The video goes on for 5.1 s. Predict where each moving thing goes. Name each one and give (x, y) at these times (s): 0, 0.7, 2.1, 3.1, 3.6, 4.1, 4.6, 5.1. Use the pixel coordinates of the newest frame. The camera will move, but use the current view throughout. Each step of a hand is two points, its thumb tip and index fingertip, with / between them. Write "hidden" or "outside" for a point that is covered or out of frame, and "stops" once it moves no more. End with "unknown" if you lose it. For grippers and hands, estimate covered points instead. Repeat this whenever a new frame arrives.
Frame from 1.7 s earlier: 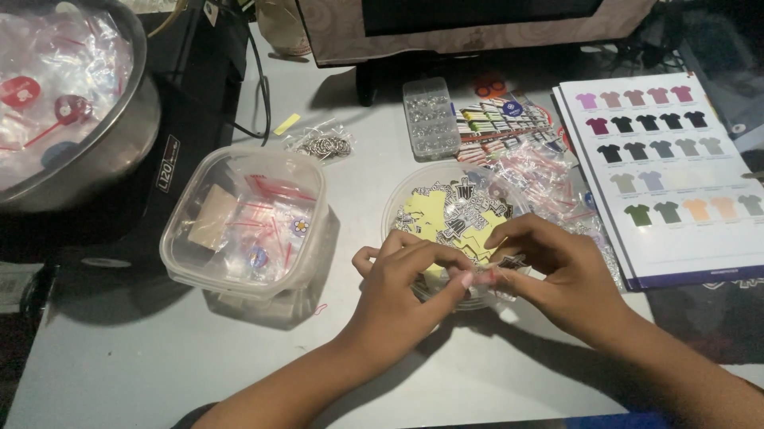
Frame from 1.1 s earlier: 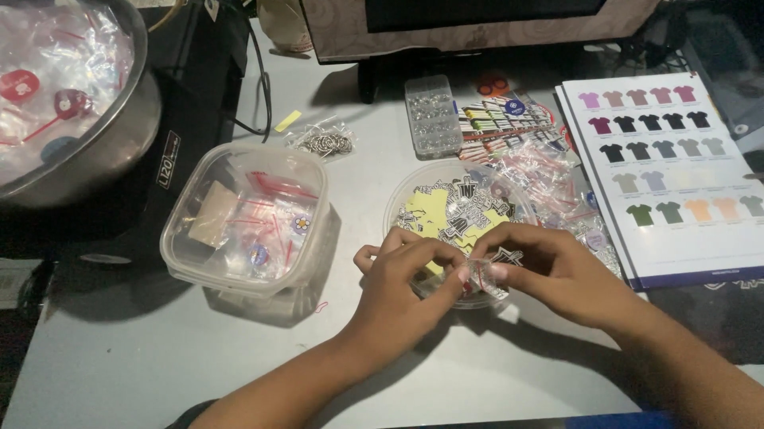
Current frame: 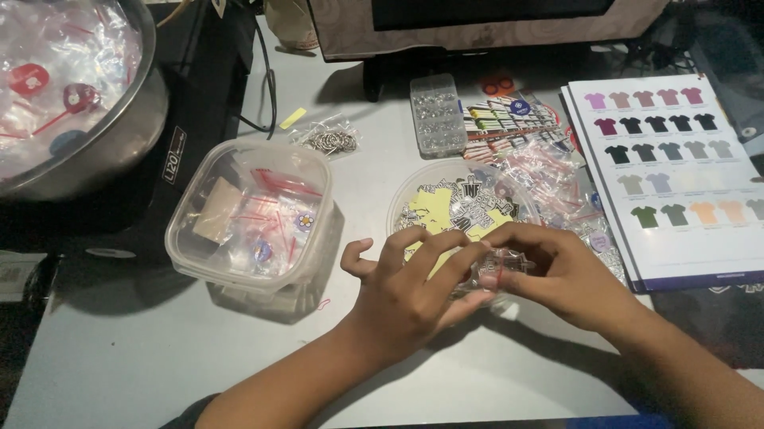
small clear zip bag with dark red badge: (475, 275) (469, 281) (479, 287) (443, 244) (440, 243) (432, 244) (445, 252) (451, 259)
black-and-white lettering sticker: hidden hidden hidden hidden hidden (487, 190) (484, 230) (490, 229)
left hand: (492, 286)/(480, 247) (500, 293)/(501, 260) (494, 288)/(493, 249) (455, 256)/(454, 221) (451, 258)/(450, 218) (453, 256)/(453, 224) (464, 263)/(462, 224) (479, 272)/(472, 227)
right hand: (483, 281)/(475, 258) (484, 282)/(502, 286) (483, 270)/(479, 267) (473, 252)/(458, 214) (478, 250)/(467, 233) (500, 203)/(501, 201) (481, 244)/(482, 236) (479, 241)/(474, 220)

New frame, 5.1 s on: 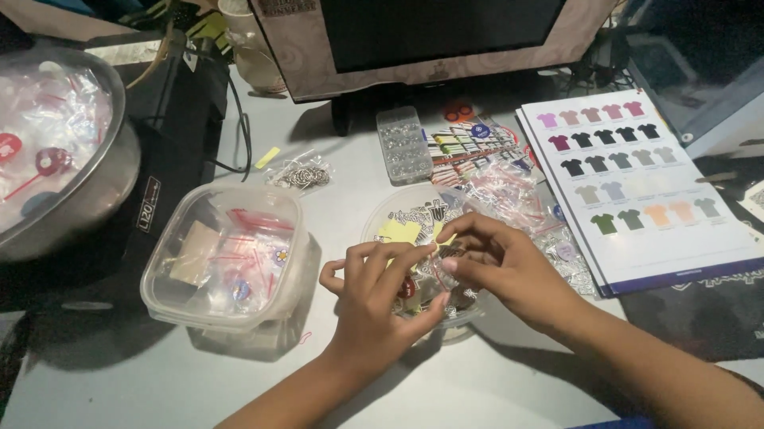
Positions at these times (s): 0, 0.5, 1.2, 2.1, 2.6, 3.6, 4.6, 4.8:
small clear zip bag with dark red badge: (418, 284) (421, 286) (424, 282) (423, 294) (421, 293) (422, 283) (427, 267) (431, 270)
black-and-white lettering sticker: (452, 251) (459, 246) (443, 269) hidden hidden hidden hidden hidden
left hand: (445, 294)/(433, 252) (446, 290)/(434, 253) (441, 287)/(426, 256) (452, 306)/(429, 257) (453, 303)/(433, 261) (413, 268)/(410, 264) (414, 271)/(410, 240) (419, 275)/(416, 244)
right hand: (443, 264)/(437, 244) (446, 261)/(446, 244) (443, 272)/(446, 263) (435, 287)/(429, 278) (432, 289)/(432, 286) (435, 285)/(423, 267) (449, 268)/(448, 255) (449, 268)/(451, 260)

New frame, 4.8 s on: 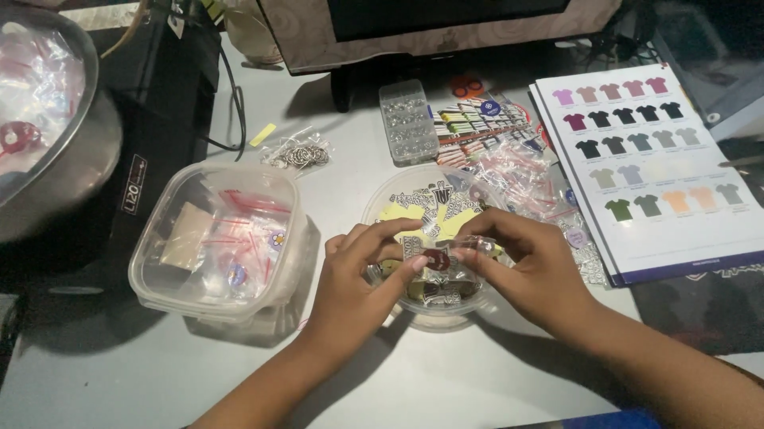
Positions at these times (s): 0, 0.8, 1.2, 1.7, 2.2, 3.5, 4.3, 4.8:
small clear zip bag with dark red badge: (437, 257) (431, 251) (436, 254) (437, 258) (436, 273) (430, 246) (425, 267) (412, 253)
left hand: (424, 263)/(420, 229) (413, 256)/(398, 237) (422, 264)/(413, 242) (420, 260)/(418, 255) (423, 261)/(417, 258) (411, 253)/(401, 235) (443, 274)/(422, 249) (430, 269)/(419, 226)
right hand: (456, 256)/(458, 247) (462, 252)/(438, 238) (453, 257)/(457, 257) (457, 252)/(449, 248) (451, 269)/(462, 271) (454, 238)/(444, 242) (450, 266)/(440, 258) (449, 280)/(460, 262)

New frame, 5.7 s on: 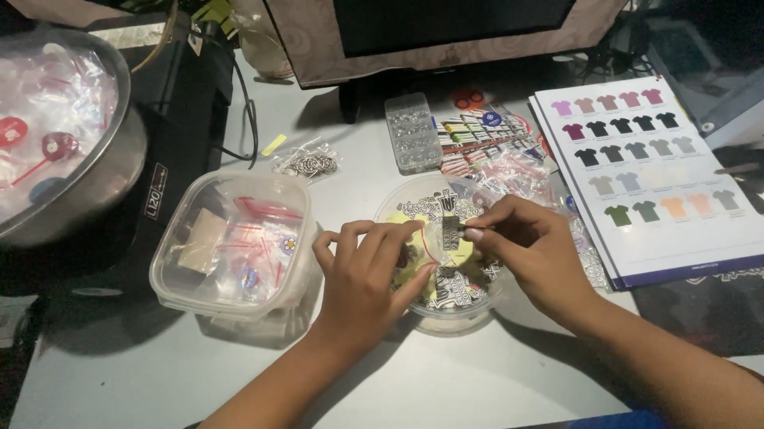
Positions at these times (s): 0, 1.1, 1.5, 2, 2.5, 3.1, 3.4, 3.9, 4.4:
small clear zip bag with dark red badge: (417, 249) (430, 271) (445, 286) (447, 288) (456, 265) (459, 276) (464, 279) (444, 265) (448, 272)
black-and-white lettering sticker: (451, 231) (464, 251) (463, 271) hidden hidden hidden hidden hidden hidden
left hand: (430, 266)/(419, 226) (454, 286)/(436, 244) (466, 284)/(451, 254) (467, 294)/(461, 248) (437, 274)/(432, 259) (441, 277)/(438, 267) (447, 287)/(446, 274) (421, 259)/(420, 250) (432, 267)/(432, 250)
right hand: (466, 237)/(468, 228) (452, 261)/(463, 249) (457, 273)/(449, 256) (451, 277)/(446, 260) (457, 257)/(481, 255) (455, 268)/(464, 265) (458, 278)/(468, 278) (461, 264)/(448, 263) (455, 280)/(455, 265)

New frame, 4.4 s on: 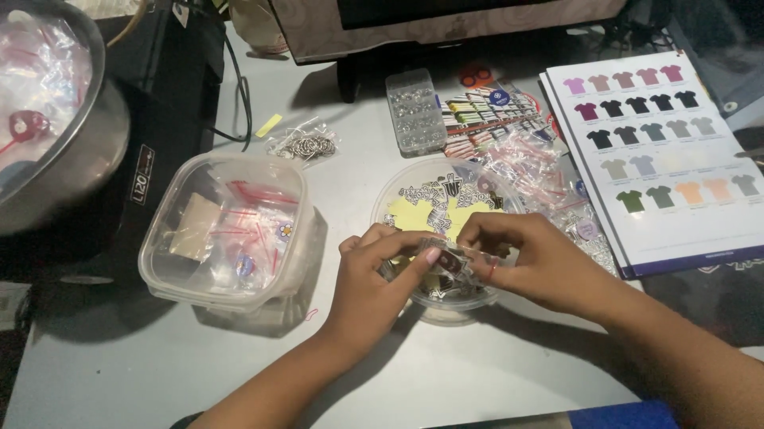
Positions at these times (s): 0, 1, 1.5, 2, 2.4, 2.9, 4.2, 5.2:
small clear zip bag with dark red badge: (452, 260) (455, 243) (544, 158) stops
small clear zip bag with pale badge: hidden hidden hidden hidden hidden hidden (424, 262) (453, 251)
left hand: (435, 255)/(436, 238) (423, 242)/(417, 234) (416, 242)/(418, 237) (437, 277)/(447, 260) (383, 297)/(396, 299) (254, 236)/(225, 257) (415, 272)/(427, 246) (473, 269)/(441, 224)
right hand: (460, 270)/(460, 254) (472, 228)/(470, 220) (557, 149)/(562, 145) (553, 162)/(561, 124) (539, 182)/(581, 135) (490, 257)/(500, 256) (482, 276)/(471, 246) (468, 252)/(469, 246)

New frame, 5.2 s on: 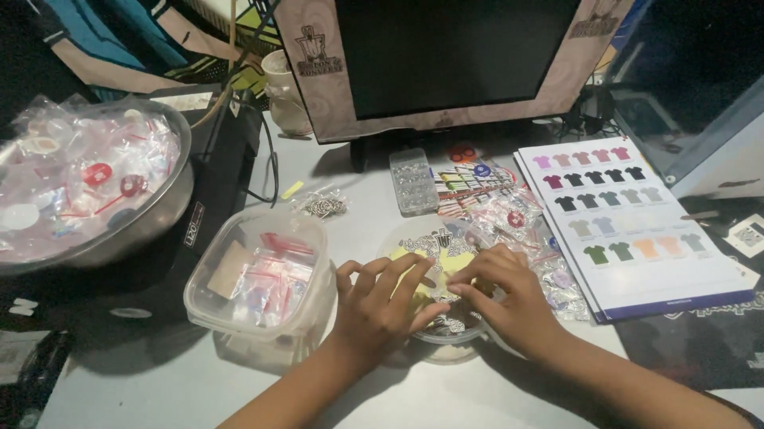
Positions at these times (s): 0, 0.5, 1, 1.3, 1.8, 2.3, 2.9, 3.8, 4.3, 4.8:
small clear zip bag with pale badge: (437, 290) (439, 307) (439, 306) (439, 301) (439, 303) (442, 306) (433, 303) (421, 285) (420, 285) (422, 293)
left hand: (453, 303)/(425, 265) (446, 304)/(432, 302) (432, 304)/(423, 310) (457, 315)/(440, 272) (440, 314)/(439, 283) (454, 306)/(437, 278) (441, 309)/(432, 285) (431, 298)/(424, 270) (429, 300)/(421, 269) (436, 302)/(425, 272)
right hand: (450, 291)/(451, 287) (446, 306)/(462, 309) (460, 300)/(463, 304) (460, 296)/(456, 289) (463, 303)/(461, 298) (456, 306)/(450, 291) (448, 315)/(434, 294) (448, 320)/(454, 297) (458, 299)/(459, 287) (472, 259)/(471, 255)

